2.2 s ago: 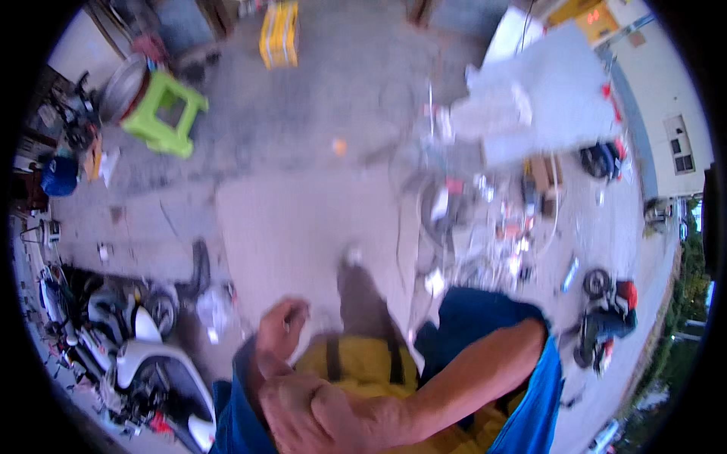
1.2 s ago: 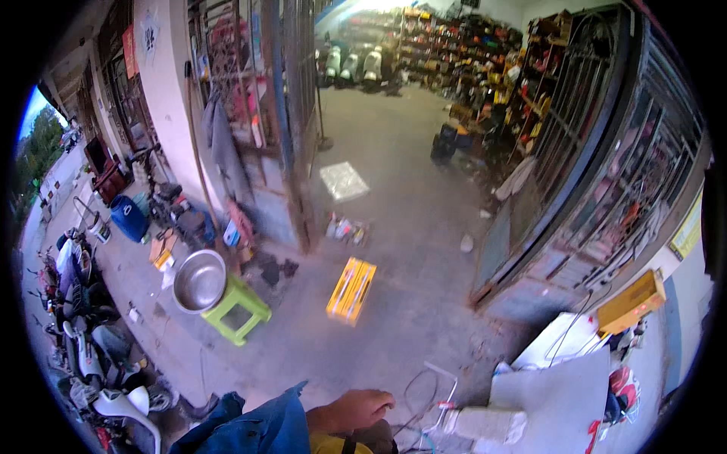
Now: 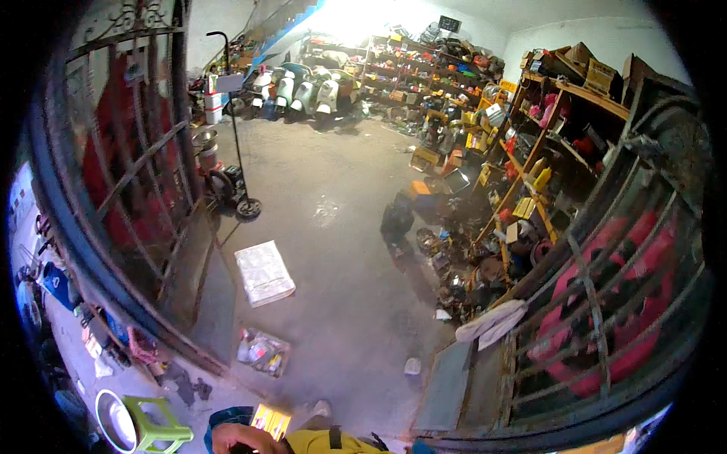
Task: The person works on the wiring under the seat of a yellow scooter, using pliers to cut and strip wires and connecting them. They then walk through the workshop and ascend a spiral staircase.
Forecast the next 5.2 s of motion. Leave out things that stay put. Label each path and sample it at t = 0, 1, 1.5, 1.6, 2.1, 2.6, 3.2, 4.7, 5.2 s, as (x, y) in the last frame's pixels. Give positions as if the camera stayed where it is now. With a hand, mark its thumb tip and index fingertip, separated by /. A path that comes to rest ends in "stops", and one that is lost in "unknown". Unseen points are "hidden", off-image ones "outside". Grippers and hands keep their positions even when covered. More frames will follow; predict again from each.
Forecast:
small dark metal part: hidden hidden (334, 93) (330, 95) (309, 98) (291, 80) (268, 75) hidden hidden
left hand: outside (339, 142)/(340, 142) (334, 94)/(333, 92) (331, 94)/(330, 92) (311, 98)/(309, 99) (293, 80)/(292, 80) (269, 75)/(267, 76) (230, 72)/(228, 73) (212, 71)/(212, 71)
right hand: (401, 412)/(402, 419) (368, 147)/(372, 151) (335, 99)/(338, 100) (338, 92)/(342, 92) (325, 55)/(328, 57) (300, 48)/(304, 49) (273, 47)/(276, 49) (234, 69)/(236, 69) (237, 76)/(237, 76)

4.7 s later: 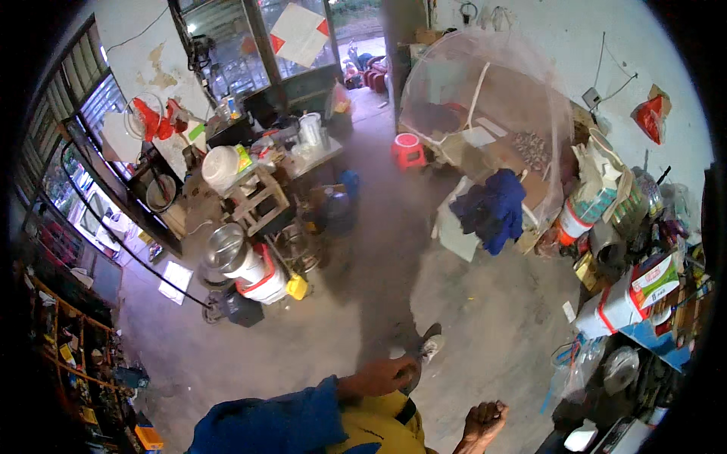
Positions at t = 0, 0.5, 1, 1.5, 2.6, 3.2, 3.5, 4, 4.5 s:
left hand: (409, 377)/(414, 367) (562, 255)/(562, 254) (600, 207)/(598, 208) (609, 179)/(609, 179) (654, 163)/(654, 165) (682, 195)/(681, 198) (693, 201)/(692, 204) (704, 207)/(703, 209) unknown
right hand: (499, 403)/(493, 416) (548, 398)/(542, 402) (629, 317)/(631, 317) (681, 212)/(679, 216) (685, 237)/(683, 240) (688, 233)/(688, 239) (690, 232)/(689, 237) (693, 239)/(692, 247) unknown

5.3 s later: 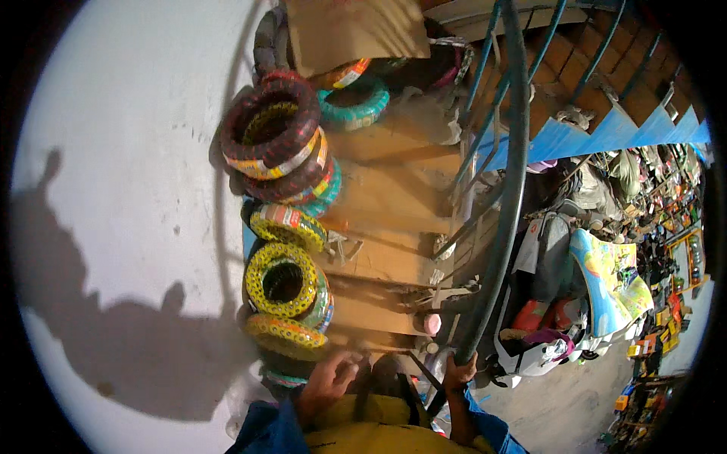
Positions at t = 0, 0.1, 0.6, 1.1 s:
small dark metal part: (342, 369) (343, 355) (352, 257) hidden
left hand: (355, 367)/(357, 357) (350, 362)/(351, 352) (368, 257)/(371, 252) (402, 119)/(398, 122)
right hand: (451, 355)/(470, 350) (450, 355)/(470, 347) (466, 346)/(491, 338) (526, 107)/(548, 92)

